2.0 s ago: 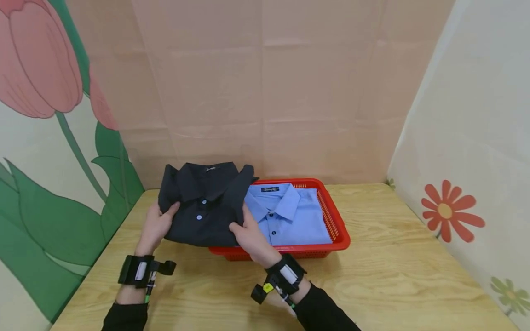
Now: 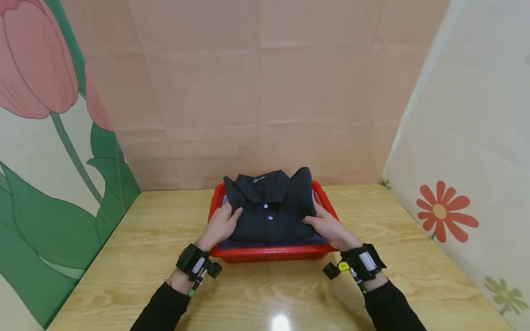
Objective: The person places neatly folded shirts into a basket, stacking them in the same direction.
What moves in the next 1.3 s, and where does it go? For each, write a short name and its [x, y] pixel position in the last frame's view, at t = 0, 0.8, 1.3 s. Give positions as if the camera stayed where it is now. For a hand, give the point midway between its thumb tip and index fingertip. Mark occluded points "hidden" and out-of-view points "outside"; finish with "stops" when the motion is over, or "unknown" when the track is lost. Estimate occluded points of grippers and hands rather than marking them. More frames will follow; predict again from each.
left hand: [255, 203] [240, 206] unknown
right hand: [317, 206] [328, 210] unknown

